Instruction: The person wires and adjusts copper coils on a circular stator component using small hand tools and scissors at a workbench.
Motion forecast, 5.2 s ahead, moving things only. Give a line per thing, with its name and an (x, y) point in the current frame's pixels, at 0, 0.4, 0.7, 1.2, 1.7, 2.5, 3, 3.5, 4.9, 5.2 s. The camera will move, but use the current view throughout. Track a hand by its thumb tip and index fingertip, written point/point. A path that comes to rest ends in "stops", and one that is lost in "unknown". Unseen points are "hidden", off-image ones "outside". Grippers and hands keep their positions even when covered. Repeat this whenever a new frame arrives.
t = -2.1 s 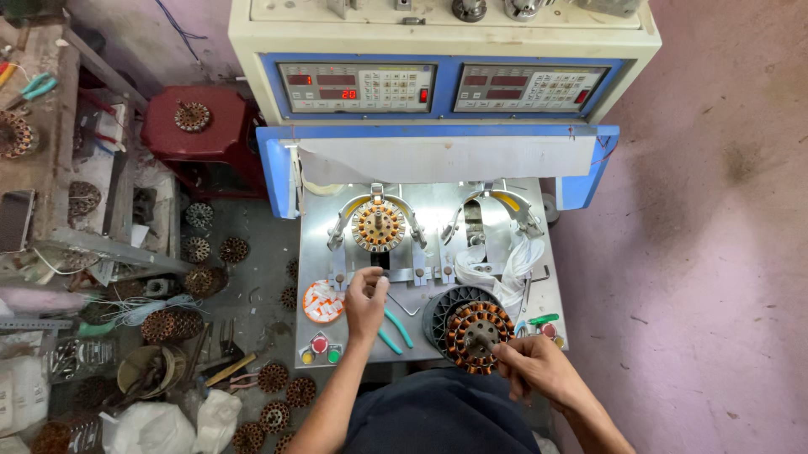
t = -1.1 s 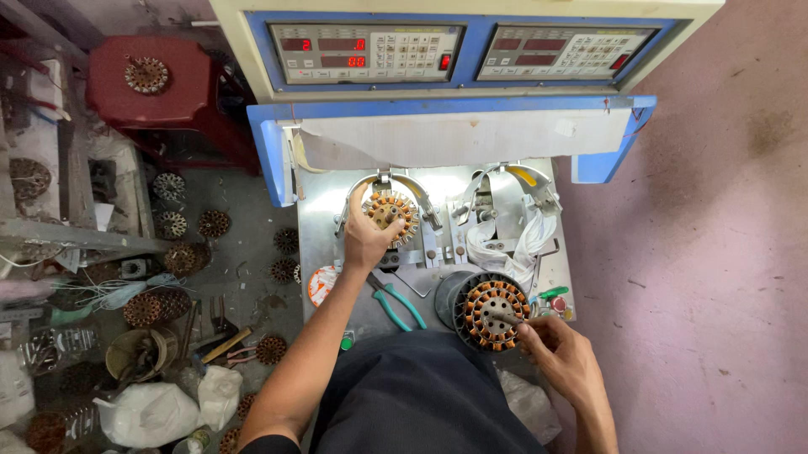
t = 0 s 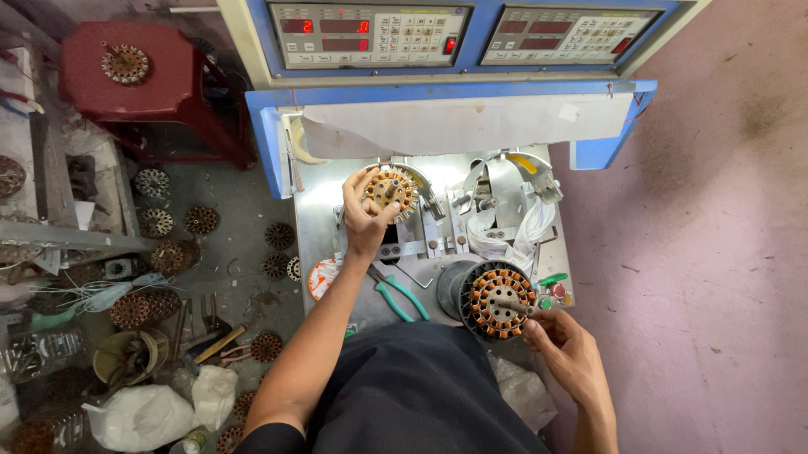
copper-wound stator with shaft: (501, 303) (505, 302) (510, 299) (508, 297) (515, 303) (537, 318) (591, 334) (591, 334) (502, 320) (502, 321)
left hand: (395, 206)/(366, 172) (393, 210)/(366, 170) (393, 221)/(373, 197) (420, 213)/(355, 192) (417, 214)/(354, 192) (510, 335)/(511, 328) (560, 324)/(555, 320) (605, 364)/(606, 357) (487, 328)/(493, 312) (483, 320)/(494, 302)
right hand: (529, 322)/(531, 320) (526, 324)/(532, 318) (526, 327)/(529, 321) (523, 327)/(527, 318) (524, 327)/(531, 315) (519, 343)/(528, 316) (559, 321)/(573, 311) (510, 339)/(521, 322) (523, 388)/(516, 384) (554, 336)/(551, 328)

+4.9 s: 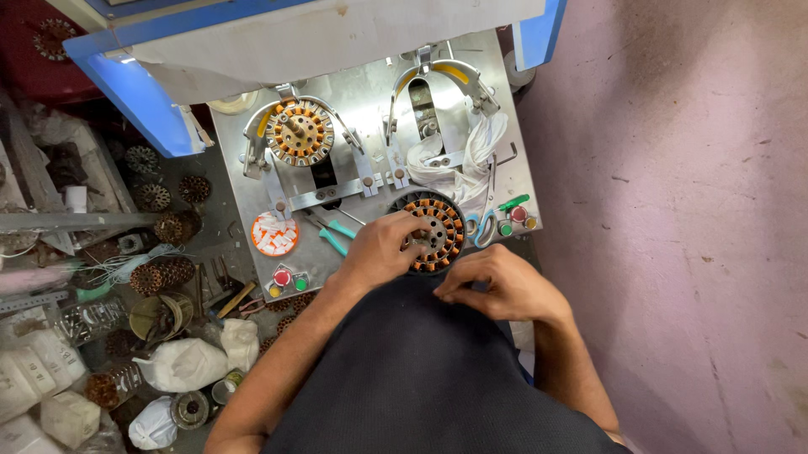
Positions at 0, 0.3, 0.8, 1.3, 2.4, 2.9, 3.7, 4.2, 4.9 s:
copper-wound stator with shaft: (429, 235) (427, 236) (427, 239) (430, 238) (433, 228) (440, 223) (437, 220) (433, 213) (437, 221)
left hand: (423, 247)/(427, 230) (417, 239)/(425, 219) (413, 230)/(419, 203) (432, 263)/(441, 214) (398, 203)/(406, 209) (392, 224)/(387, 240) (347, 238)/(347, 232) (417, 228)/(420, 226) (403, 211)/(401, 212)
right hand: (447, 298)/(440, 295) (470, 242)/(467, 233) (473, 203)/(472, 195) (447, 186)/(448, 177) (407, 274)/(453, 185) (437, 268)/(456, 185) (424, 247)/(417, 235) (438, 259)/(440, 252) (478, 228)/(492, 218)

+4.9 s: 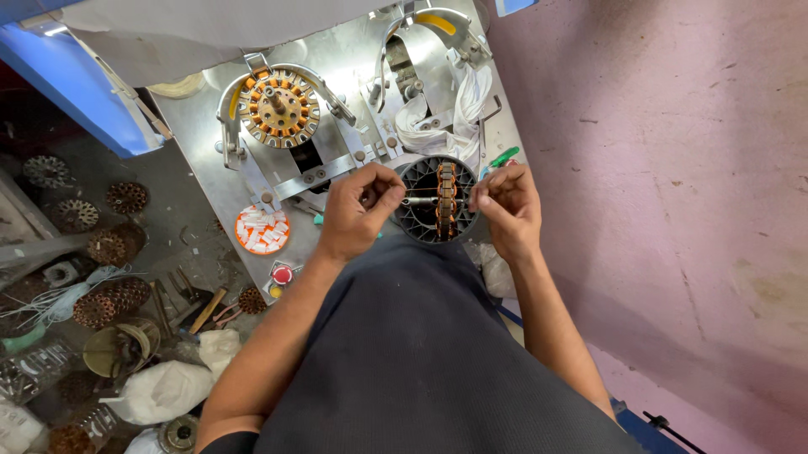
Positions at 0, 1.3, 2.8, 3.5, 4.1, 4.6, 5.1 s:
left hand: (402, 191)/(400, 192) (454, 200)/(451, 192) (460, 204)/(458, 196) (461, 204)/(463, 195) (460, 207)/(461, 199) (459, 204)/(461, 194) (463, 198)/(463, 190)
right hand: (482, 198)/(496, 186) (478, 212)/(464, 204) (481, 186)/(483, 179) (480, 209)/(480, 208) (481, 195)/(486, 193) (485, 200)/(484, 198) (481, 204)/(482, 199)

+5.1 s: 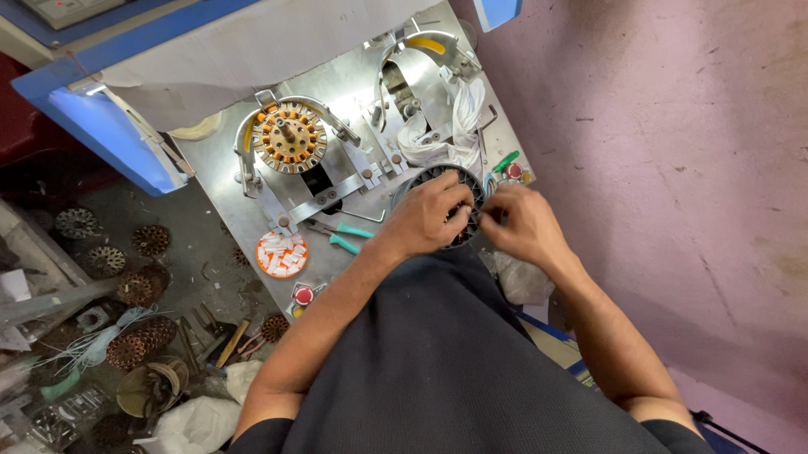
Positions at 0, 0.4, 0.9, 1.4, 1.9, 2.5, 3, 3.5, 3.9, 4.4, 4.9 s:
left hand: (466, 211)/(465, 203) (467, 191)/(466, 186) (470, 200)/(472, 183) (426, 185)/(430, 185) (434, 221)/(433, 208) (390, 243)/(384, 238) (429, 233)/(430, 226) (433, 227)/(433, 219) (426, 224)/(424, 226) (414, 241)/(411, 234) (454, 221)/(450, 213)
right hand: (483, 216)/(484, 211) (492, 204)/(494, 200) (479, 189)/(479, 182) (465, 201)/(472, 176) (452, 250)/(480, 173) (446, 236)/(494, 179) (427, 260)/(423, 254) (466, 227)/(467, 224) (462, 243)/(462, 241) (473, 219)/(477, 215) (500, 216)/(498, 206)

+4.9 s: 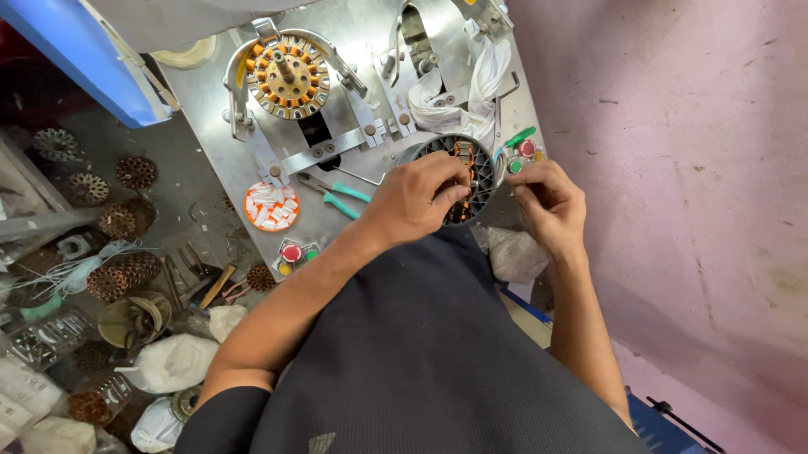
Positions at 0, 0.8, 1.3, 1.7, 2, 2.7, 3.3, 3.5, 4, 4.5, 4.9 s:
copper-wound stator with shaft: (462, 180) (462, 162) (457, 157) (455, 153) (454, 153) (455, 156) stops
right hand: (515, 188)/(513, 177) (525, 170)/(543, 165) (545, 170)/(559, 160) (491, 180)/(491, 173) (488, 203)/(489, 198) (484, 198)/(487, 189) (486, 206)/(489, 198) (490, 189)/(493, 182) (499, 173)/(505, 166) (482, 212)/(486, 202) (493, 180)/(500, 175)

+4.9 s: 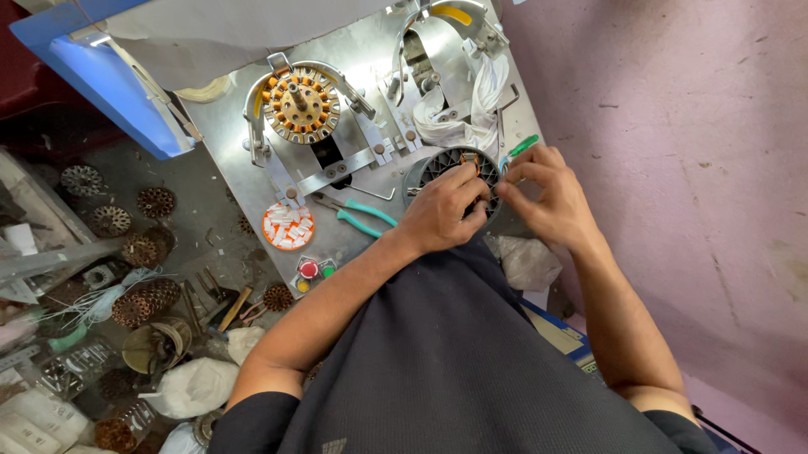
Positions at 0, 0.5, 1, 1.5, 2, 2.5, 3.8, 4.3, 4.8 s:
copper-wound stator with shaft: (468, 174) (474, 197) (487, 191) (497, 179) (487, 180) (493, 178) (497, 163) (501, 184) (492, 182)
blue-handled scissors: (502, 149) (502, 149) (502, 149) (502, 149) (502, 149) (502, 149) (511, 161) (557, 261) (502, 268)
left hand: (483, 206)/(480, 200) (483, 197)/(483, 192) (496, 167)/(503, 153) (462, 162)/(462, 160) (450, 168)/(450, 167) (455, 174)/(455, 173) (446, 148)/(442, 132) (510, 177)/(504, 171) (515, 181)/(505, 182)
right hand: (504, 192)/(510, 187) (514, 191)/(521, 185) (500, 182)/(501, 171) (500, 186)/(506, 176) (494, 187)/(500, 182) (501, 185)/(506, 183) (511, 171)/(506, 169) (542, 289)/(526, 273) (500, 299)/(489, 294)

